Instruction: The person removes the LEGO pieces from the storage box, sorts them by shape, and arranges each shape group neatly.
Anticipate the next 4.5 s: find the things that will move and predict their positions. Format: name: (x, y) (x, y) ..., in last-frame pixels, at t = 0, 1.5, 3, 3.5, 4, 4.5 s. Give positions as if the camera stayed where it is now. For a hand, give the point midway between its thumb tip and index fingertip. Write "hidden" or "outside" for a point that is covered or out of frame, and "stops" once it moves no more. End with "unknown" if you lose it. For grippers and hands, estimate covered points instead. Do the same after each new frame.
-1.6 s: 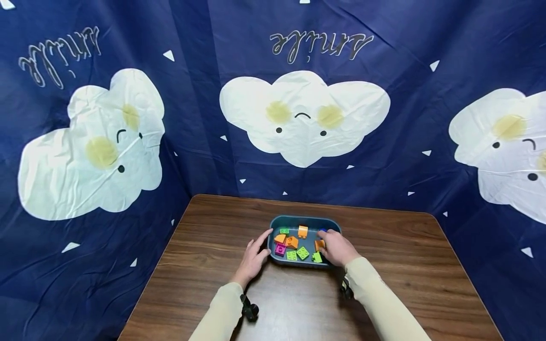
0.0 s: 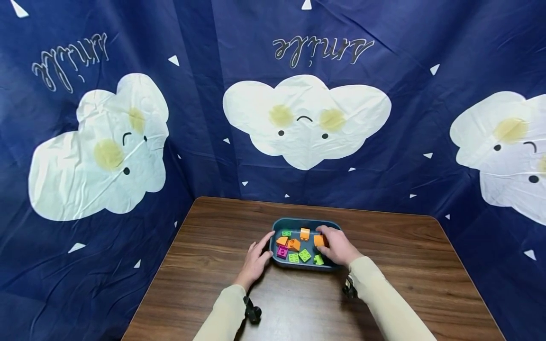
orange curved LEGO brick: (319, 241) (299, 269) (280, 276) stops
right hand: (309, 241) (288, 272) (271, 279) stops

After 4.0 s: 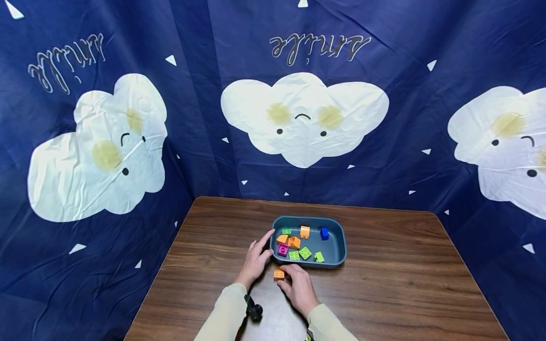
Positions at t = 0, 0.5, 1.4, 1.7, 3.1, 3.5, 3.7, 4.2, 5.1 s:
orange curved LEGO brick: (294, 242) (294, 242) (294, 242) (294, 242) (292, 241) (296, 242) (298, 242) (304, 241) (305, 256)
right hand: (271, 276) (272, 277) (303, 248) (306, 242) (284, 244) (286, 246) (288, 245) (292, 242) (293, 259)

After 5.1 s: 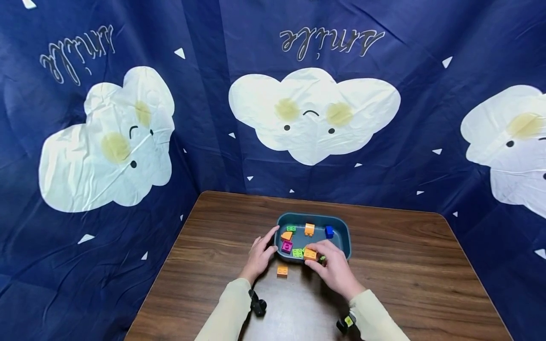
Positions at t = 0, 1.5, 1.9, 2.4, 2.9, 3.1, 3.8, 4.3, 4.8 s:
orange curved LEGO brick: (310, 254) (297, 275) stops
right hand: (298, 257) (288, 277) (289, 276) (290, 276) (290, 276) (290, 276) (292, 277) (301, 280) (308, 254)

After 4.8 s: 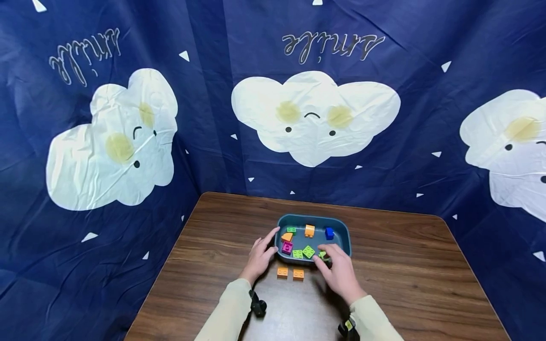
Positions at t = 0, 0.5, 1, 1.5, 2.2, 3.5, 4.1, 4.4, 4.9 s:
orange curved LEGO brick: (310, 231) (310, 231) (309, 232) (308, 235) (313, 241) (320, 239) (320, 243) (320, 254) (322, 274)
right hand: (308, 255) (308, 239) (300, 236) (299, 237) (305, 245) (306, 240) (309, 245) (309, 256) (312, 277)

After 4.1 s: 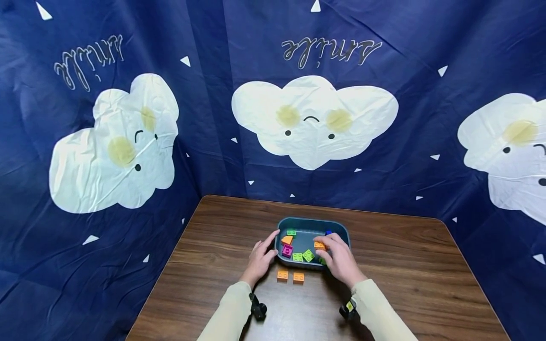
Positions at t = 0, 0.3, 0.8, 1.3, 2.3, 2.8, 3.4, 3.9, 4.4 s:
orange curved LEGO brick: (320, 245) (320, 256) (322, 277) (317, 282) stops
right hand: (308, 247) (309, 259) (312, 279) (308, 284) stops

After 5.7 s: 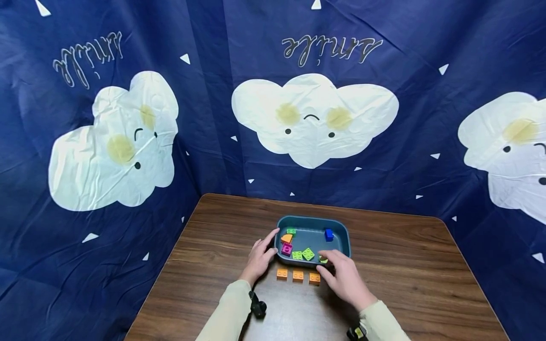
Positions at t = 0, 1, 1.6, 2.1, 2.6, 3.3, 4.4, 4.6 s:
orange curved LEGO brick: (287, 238) (287, 238) (284, 240) (289, 242) (289, 239) (302, 232) (331, 253) (336, 265)
right hand: (310, 263) (281, 240) (276, 243) (280, 245) (281, 239) (293, 232) (319, 254) (324, 266)

